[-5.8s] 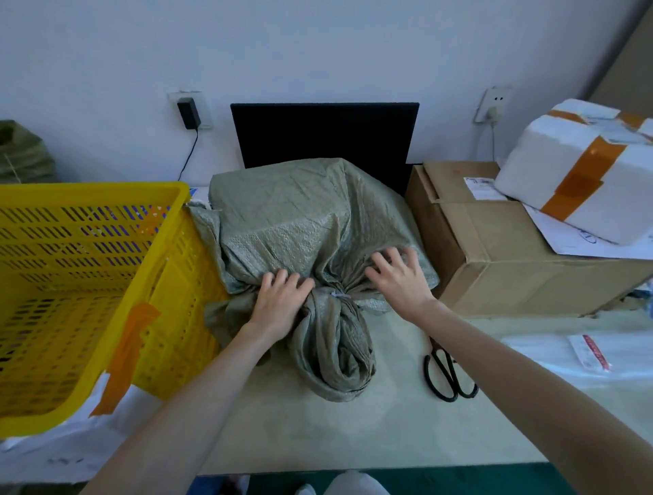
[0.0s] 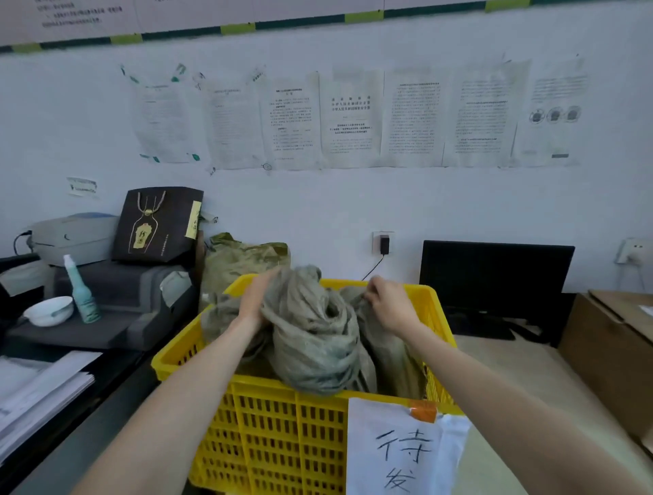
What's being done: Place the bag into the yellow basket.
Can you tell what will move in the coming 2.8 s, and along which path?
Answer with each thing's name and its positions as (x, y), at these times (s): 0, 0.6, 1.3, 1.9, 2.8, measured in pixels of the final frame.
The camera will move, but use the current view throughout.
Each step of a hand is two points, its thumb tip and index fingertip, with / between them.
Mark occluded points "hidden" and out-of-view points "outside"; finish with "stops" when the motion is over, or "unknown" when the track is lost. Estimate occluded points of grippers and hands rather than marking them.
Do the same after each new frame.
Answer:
gray-green woven sack: (316, 329) (328, 322) (315, 338) (324, 342) (327, 347)
left hand: (289, 277)/(293, 286) (304, 265)/(303, 264) (258, 337)/(284, 332) (269, 386)/(274, 361) (298, 344)/(294, 370)
right hand: (368, 292)/(371, 296) (375, 285)/(371, 273) (372, 371)/(359, 353) (365, 388)/(360, 377) (361, 367)/(353, 383)

